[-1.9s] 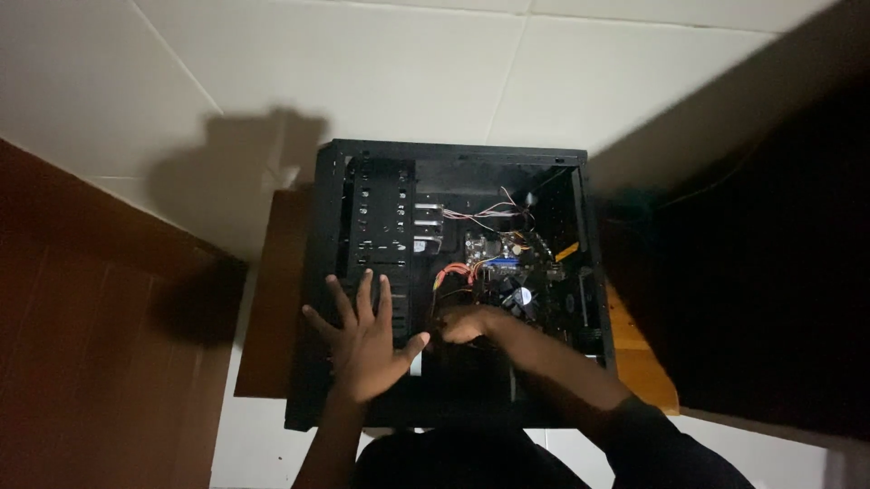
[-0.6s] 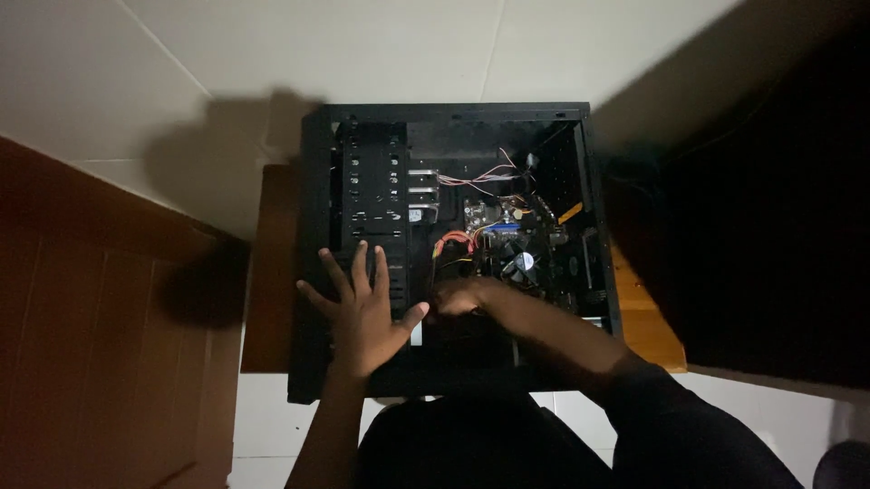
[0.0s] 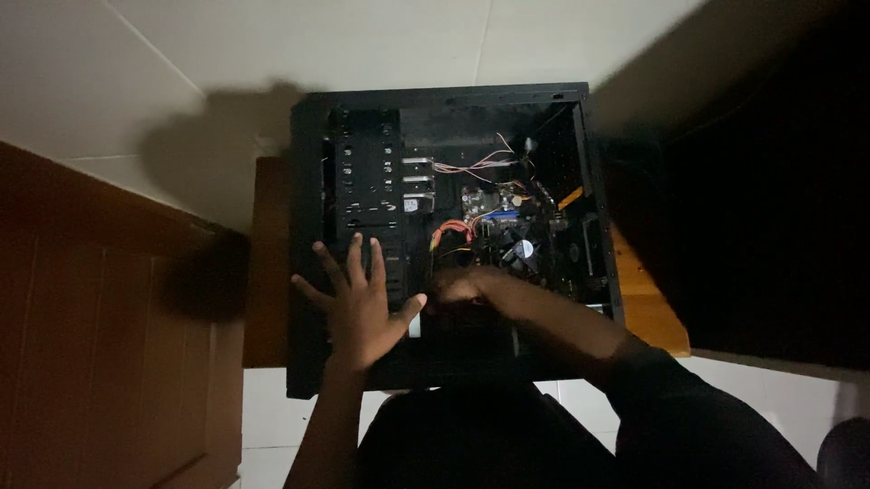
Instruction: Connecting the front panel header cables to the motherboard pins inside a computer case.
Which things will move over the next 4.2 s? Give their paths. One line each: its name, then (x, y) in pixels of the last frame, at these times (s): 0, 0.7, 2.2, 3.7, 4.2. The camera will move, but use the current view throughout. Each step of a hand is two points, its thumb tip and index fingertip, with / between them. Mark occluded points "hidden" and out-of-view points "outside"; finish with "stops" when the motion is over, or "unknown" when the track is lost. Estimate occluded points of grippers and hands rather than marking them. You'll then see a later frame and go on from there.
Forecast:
right hand: (444, 309)/(444, 319) (448, 307)/(442, 308) (446, 289)/(432, 292) (465, 322)/(449, 313) (466, 327)/(449, 314)

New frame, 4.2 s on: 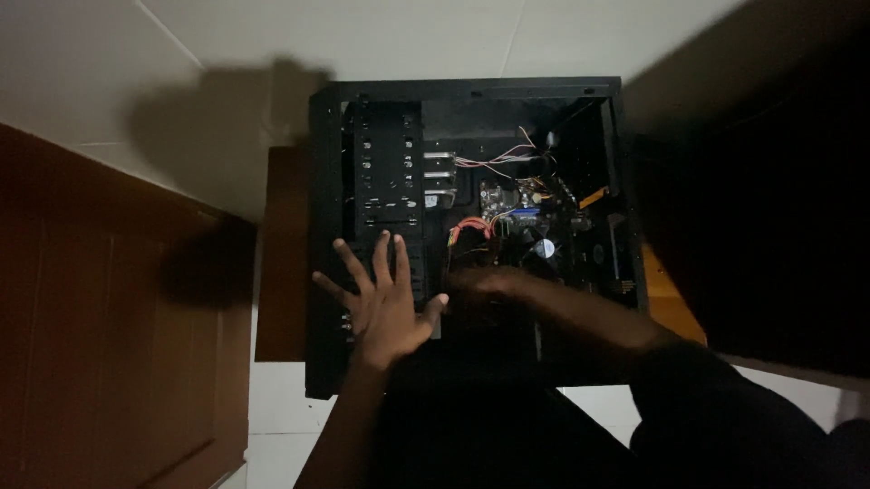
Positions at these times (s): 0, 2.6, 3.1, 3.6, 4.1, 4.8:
yellow, red and black power cable bundle with black connectors: hidden (467, 278) (467, 278) (492, 258) (504, 224) (500, 223)
left hand: (439, 303)/(398, 238) (453, 311)/(409, 236) (450, 296)/(404, 238) (493, 260)/(506, 234) (496, 282)/(496, 247) (489, 239)/(487, 221)

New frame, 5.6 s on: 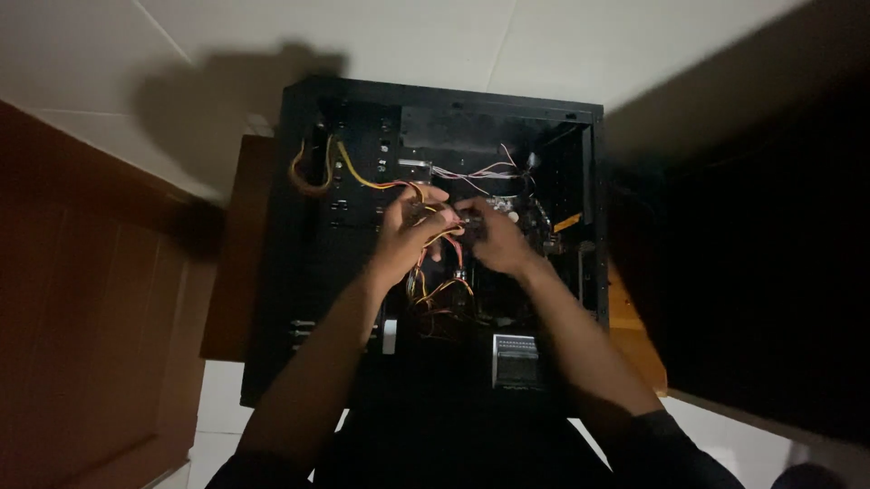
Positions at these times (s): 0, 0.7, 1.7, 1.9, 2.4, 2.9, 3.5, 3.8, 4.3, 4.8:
yellow, red and black power cable bundle with black connectors: (416, 198) (413, 197) (436, 207) (455, 222) (475, 205) (459, 211) (455, 205) (445, 206) (445, 203) (441, 209)
left hand: (451, 213)/(445, 197) (452, 212)/(444, 197) (467, 242)/(464, 220) (471, 281)/(471, 264) (480, 269)/(473, 227) (444, 208)/(443, 191) (446, 204)/(441, 185) (444, 211)/(439, 192) (438, 207)/(434, 195) (440, 200)/(443, 186)
right hand: (475, 246)/(458, 207) (446, 246)/(451, 251) (490, 226)/(467, 213) (476, 203)/(466, 191) (473, 210)/(466, 200) (460, 237)/(448, 231) (470, 221)/(481, 171) (456, 220)/(470, 182) (458, 195)/(452, 190) (435, 211)/(439, 191)

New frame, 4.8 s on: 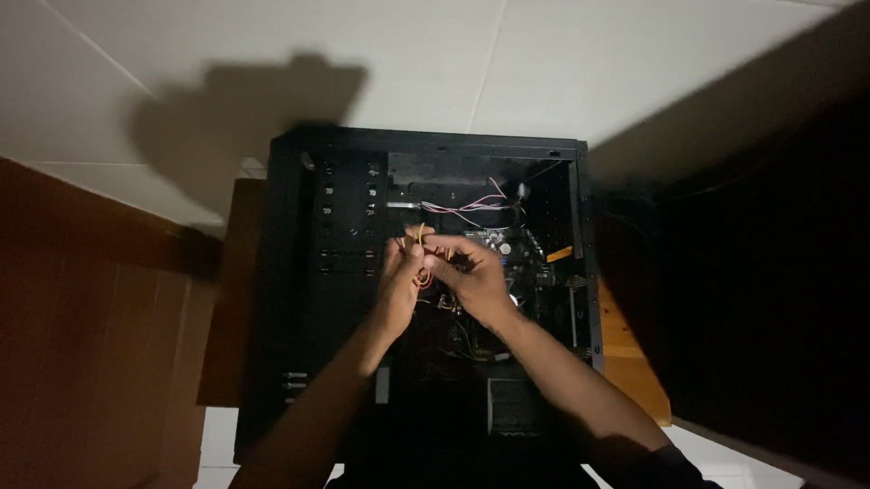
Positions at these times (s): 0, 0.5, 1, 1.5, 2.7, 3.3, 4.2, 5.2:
yellow, red and black power cable bundle with black connectors: (426, 255) (464, 265) (455, 261) (459, 269) (461, 280) (451, 271) (449, 270) (441, 257)
left hand: (423, 248)/(428, 231) (429, 255)/(441, 220) (423, 254)/(431, 234) (433, 260)/(439, 245) (446, 269)/(455, 256) (445, 268)/(442, 238) (445, 259)/(439, 237) (433, 248)/(425, 225)
right hand: (420, 258)/(423, 237) (451, 249)/(446, 255) (464, 250)/(463, 255) (470, 270)/(467, 272) (470, 277)/(467, 277) (460, 275)/(462, 274) (462, 272)/(460, 266) (445, 255)/(449, 246)

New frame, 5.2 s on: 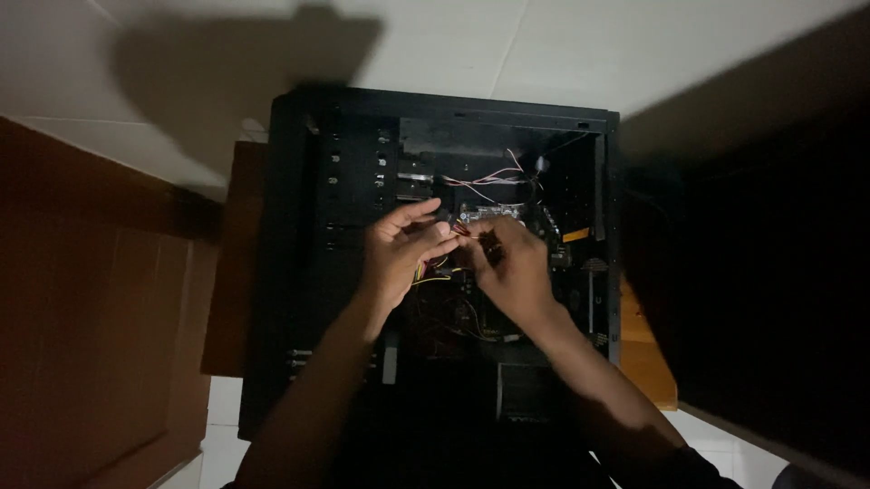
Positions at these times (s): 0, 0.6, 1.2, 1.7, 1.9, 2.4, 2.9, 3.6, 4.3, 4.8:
yellow, red and black power cable bundle with black connectors: (455, 238) (456, 239) (455, 245) (459, 251) (466, 261) (470, 249) (477, 248) (501, 226) (515, 219) (511, 228)
left hand: (447, 227)/(439, 201) (448, 229)/(441, 204) (452, 235)/(437, 204) (459, 242)/(447, 211) (469, 253)/(454, 209) (443, 226)/(441, 202) (471, 262)/(465, 229) (471, 310)/(482, 254) (473, 290)/(471, 248) (459, 309)/(471, 296)
right hand: (461, 236)/(466, 227) (467, 236)/(468, 232) (463, 246)/(474, 236) (466, 258)/(466, 247) (455, 261)/(465, 240) (465, 253)/(470, 234) (482, 232)/(489, 223) (529, 187)/(529, 192) (546, 178)/(544, 187) (523, 192)/(526, 192)

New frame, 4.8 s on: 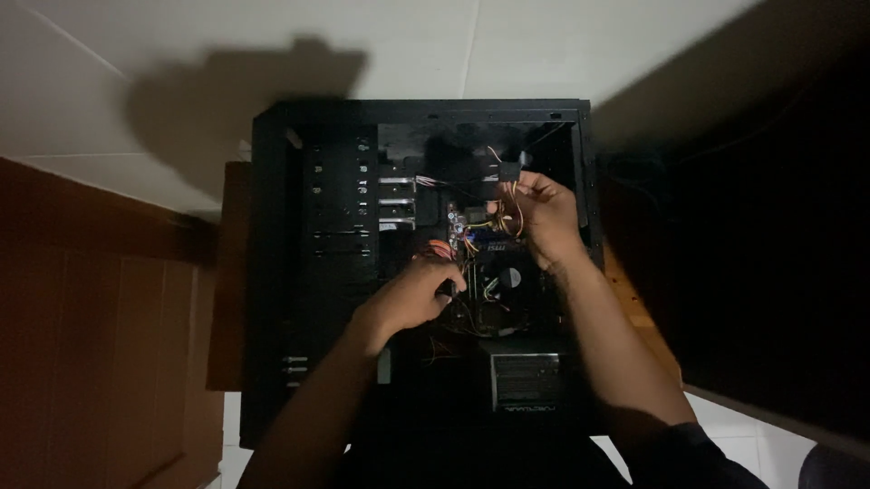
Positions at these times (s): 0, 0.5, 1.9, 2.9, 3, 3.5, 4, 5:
yellow, red and black power cable bundle with black connectors: (493, 221) (439, 275) (430, 252) (444, 269) (447, 271) (449, 272) stops
white Molex connector with thin wires: (525, 158) hidden (528, 161) (543, 159) (543, 164) (545, 162) (510, 188) (477, 251)
left hand: (449, 305)/(460, 292) (469, 346)/(490, 335) (461, 286)/(461, 264) (464, 288)/(459, 270) (462, 287)/(457, 270) (463, 287)/(457, 271) (471, 289)/(464, 265) (456, 280)/(461, 258)
right hand: (501, 185)/(505, 185) (432, 274)/(431, 272) (522, 160)/(528, 170) (551, 171)/(538, 157) (552, 176)/(540, 158) (551, 177)/(538, 155) (500, 199)/(509, 182) (479, 249)/(465, 239)

